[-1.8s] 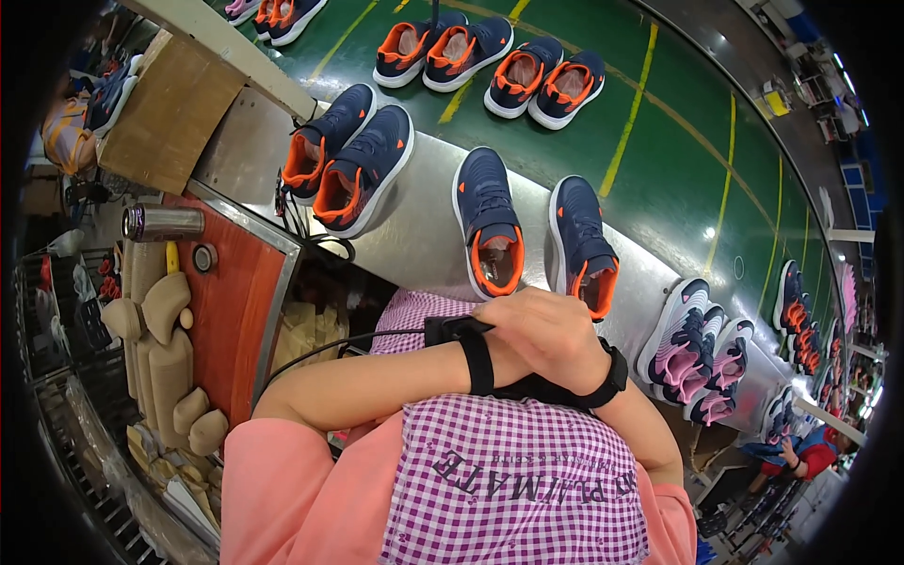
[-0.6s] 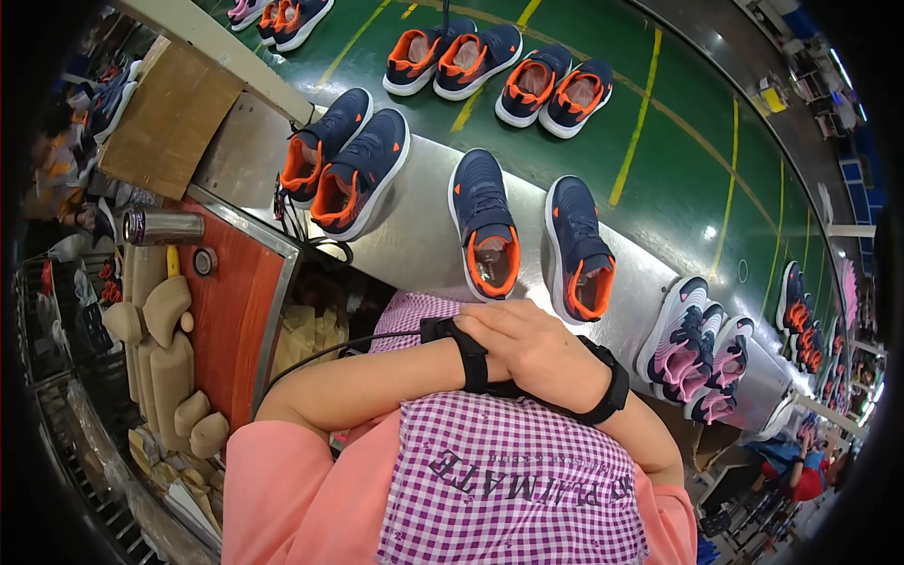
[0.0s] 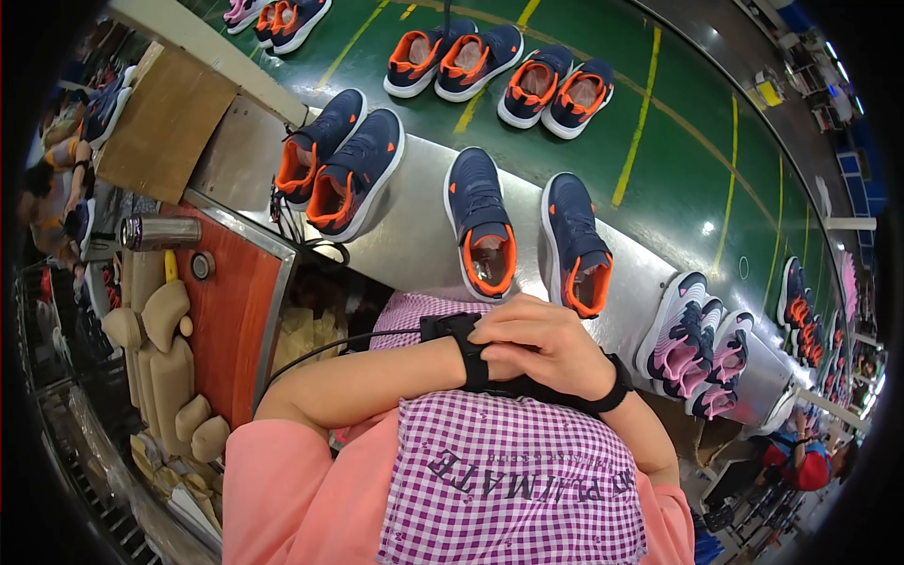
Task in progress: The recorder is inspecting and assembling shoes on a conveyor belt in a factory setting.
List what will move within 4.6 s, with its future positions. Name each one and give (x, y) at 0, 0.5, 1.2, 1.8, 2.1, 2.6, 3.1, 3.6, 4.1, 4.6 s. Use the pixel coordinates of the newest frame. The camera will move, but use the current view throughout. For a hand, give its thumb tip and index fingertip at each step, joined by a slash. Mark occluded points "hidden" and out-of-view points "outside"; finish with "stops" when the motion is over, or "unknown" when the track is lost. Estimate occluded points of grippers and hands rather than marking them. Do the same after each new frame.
navy and orange sneaker: (480, 223) (480, 223) (480, 221) (609, 210) (691, 175) (708, 183) stops
navy and orange sneaker: (576, 244) (576, 244) (542, 223) (651, 230) (719, 201) (735, 218) stops
navy and orange sneaker: (535, 85) (535, 85) (535, 85) (535, 85) (535, 85) (548, 99) (481, 204) (478, 216) stops
navy and orange sneaker: (579, 97) (579, 97) (579, 97) (579, 97) (579, 97) (588, 118) (531, 217) (526, 235) (527, 235) (534, 237)
right hand: (490, 351)/(483, 336) (540, 296)/(535, 284) (522, 285)/(504, 258) (586, 277)/(610, 257) (670, 219)/(686, 207) (625, 220)/(624, 211) (530, 261)/(558, 237) (523, 288)/(549, 260) (553, 241)/(538, 262) (564, 250)/(558, 272)

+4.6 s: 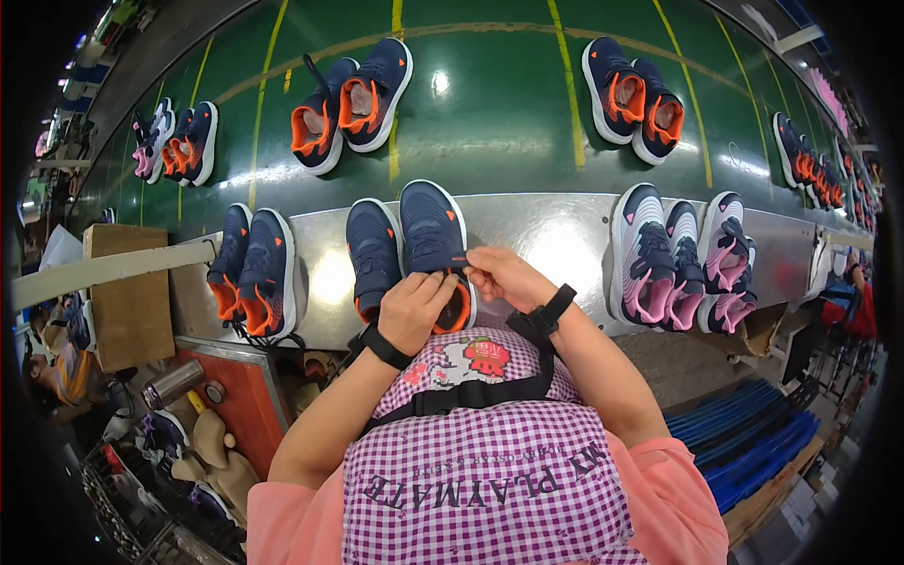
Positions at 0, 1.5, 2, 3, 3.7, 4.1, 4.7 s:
navy and orange sneaker: (373, 257) (373, 257) (373, 257) (402, 256) (375, 264) (386, 256) (392, 254)
navy and orange sneaker: (435, 250) (433, 245) (440, 244) (472, 229) stops
left hand: (442, 299)/(453, 276) (450, 280)/(463, 266) (335, 285)/(328, 267) (402, 260)/(404, 262) (381, 242)/(381, 265) (381, 257)/(383, 277) (395, 271)/(393, 283)
right hand: (466, 249)/(471, 273) (502, 239)/(500, 255) (463, 274)/(469, 236) (415, 327)/(429, 309) (396, 320)/(412, 307) (402, 317)/(414, 303) (404, 315)/(414, 306)

